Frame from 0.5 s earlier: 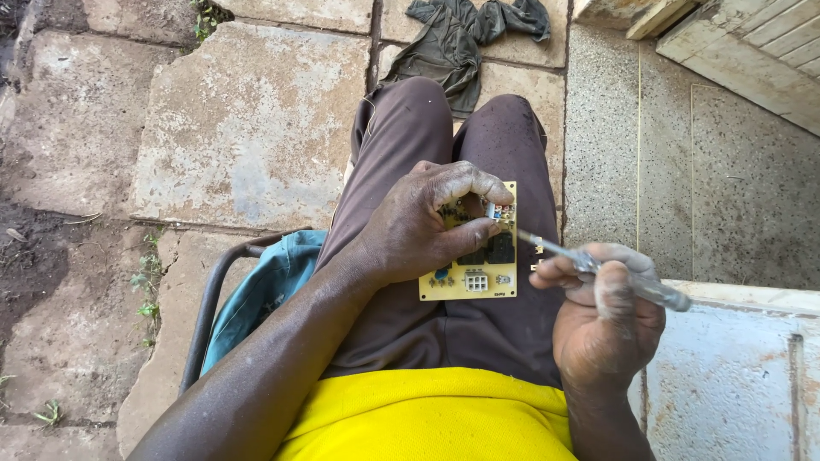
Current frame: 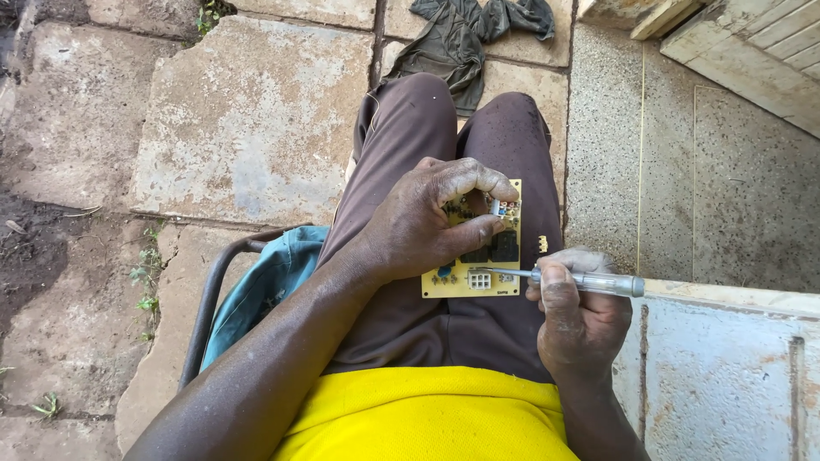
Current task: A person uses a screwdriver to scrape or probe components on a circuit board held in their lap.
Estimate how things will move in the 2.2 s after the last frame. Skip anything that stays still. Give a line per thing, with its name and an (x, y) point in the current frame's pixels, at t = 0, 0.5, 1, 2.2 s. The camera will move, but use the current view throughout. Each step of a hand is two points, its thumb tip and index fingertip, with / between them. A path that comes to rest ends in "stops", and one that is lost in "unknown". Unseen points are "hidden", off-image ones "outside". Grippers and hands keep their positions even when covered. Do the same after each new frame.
clear-handled screwdriver: (564, 279) (558, 276) (595, 273) (604, 270)
right hand: (556, 268)/(542, 275) (550, 264)/(539, 272) (593, 280)/(592, 255) (598, 271)/(599, 254)

